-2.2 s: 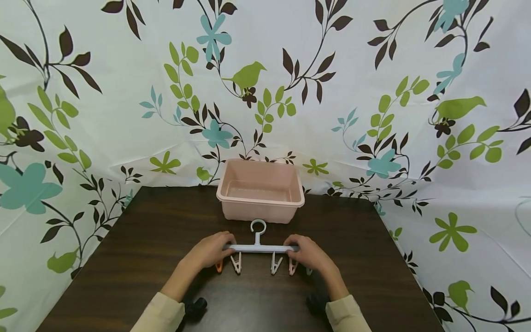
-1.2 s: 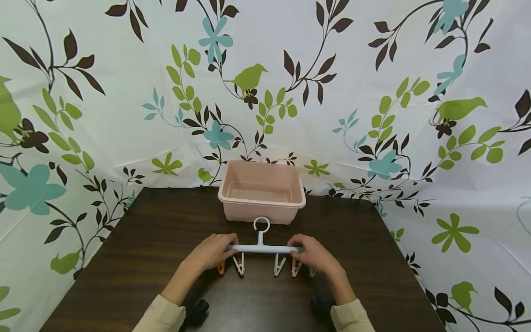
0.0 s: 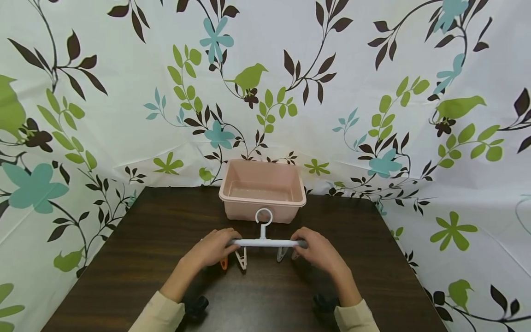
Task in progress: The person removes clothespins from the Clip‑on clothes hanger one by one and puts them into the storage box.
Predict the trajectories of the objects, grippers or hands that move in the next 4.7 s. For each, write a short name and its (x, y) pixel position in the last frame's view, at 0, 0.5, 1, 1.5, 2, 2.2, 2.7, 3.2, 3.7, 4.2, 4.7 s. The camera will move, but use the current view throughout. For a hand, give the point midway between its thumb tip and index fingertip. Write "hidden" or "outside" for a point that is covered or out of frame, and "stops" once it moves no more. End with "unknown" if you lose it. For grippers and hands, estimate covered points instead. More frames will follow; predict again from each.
light blue clip-on clothes hanger: (263, 243) (263, 238) (261, 235) (259, 234) (259, 227) (261, 225) (260, 220) (260, 218) (257, 213) (255, 210) (255, 208)
pale gray clothespin: hidden hidden hidden hidden hidden hidden (313, 232) (315, 230) (320, 223) (324, 219) (327, 216)
pink clothespin: (295, 255) (296, 248) (294, 245) (293, 241) (294, 235) (296, 232) (297, 225) (298, 223) (297, 218) (297, 215) (297, 213)
left hand: (236, 248) (237, 242) (238, 240) (236, 238) (236, 233) (238, 231) (236, 226) (236, 223) (233, 219) stops
right hand: (292, 249) (291, 246) (289, 243) (294, 229) (311, 216) (315, 216) (317, 218) (319, 218) (319, 217) (321, 222) (323, 220)

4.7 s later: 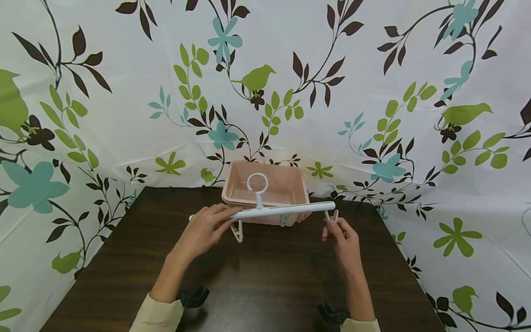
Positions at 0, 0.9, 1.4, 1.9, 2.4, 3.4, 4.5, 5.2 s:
pale gray clothespin: (331, 219) (337, 218) (339, 218) (340, 220) (343, 225) (349, 229) (347, 220) (340, 219)
pink clothespin: (303, 217) (307, 216) (309, 214) (310, 215) (309, 221) (312, 225) (308, 217) (307, 214)
right hand: (328, 224) (336, 221) (337, 220) (339, 221) (343, 226) (346, 229) (345, 223) (341, 215)

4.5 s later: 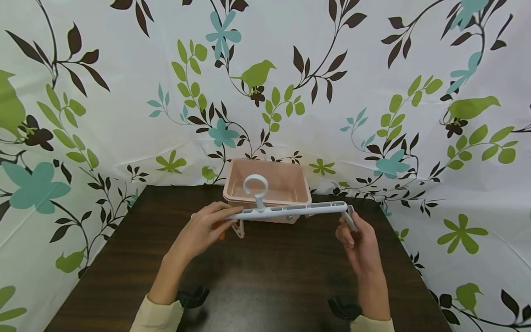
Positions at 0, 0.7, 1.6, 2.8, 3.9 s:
pale gray clothespin: (349, 219) (343, 217) (317, 192) (291, 182) hidden
right hand: (348, 221) (344, 213) (317, 193) (286, 183) (286, 181)

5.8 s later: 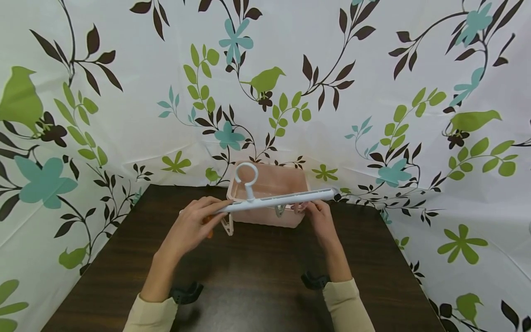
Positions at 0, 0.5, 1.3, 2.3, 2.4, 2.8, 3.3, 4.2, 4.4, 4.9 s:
right hand: (300, 206) (299, 207) (295, 206) (292, 214) (293, 213) (295, 211) (294, 210) (298, 206) (299, 206) (307, 209)

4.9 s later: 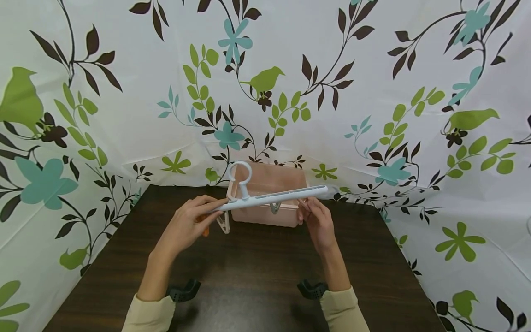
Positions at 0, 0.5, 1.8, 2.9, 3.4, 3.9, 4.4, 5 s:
pink clothespin: (303, 207) (303, 208) (304, 205) (305, 207) (305, 207) (305, 207) (303, 204) (294, 193)
right hand: (307, 208) (307, 208) (304, 204) (304, 207) (302, 206) (302, 207) (305, 205) (296, 196)

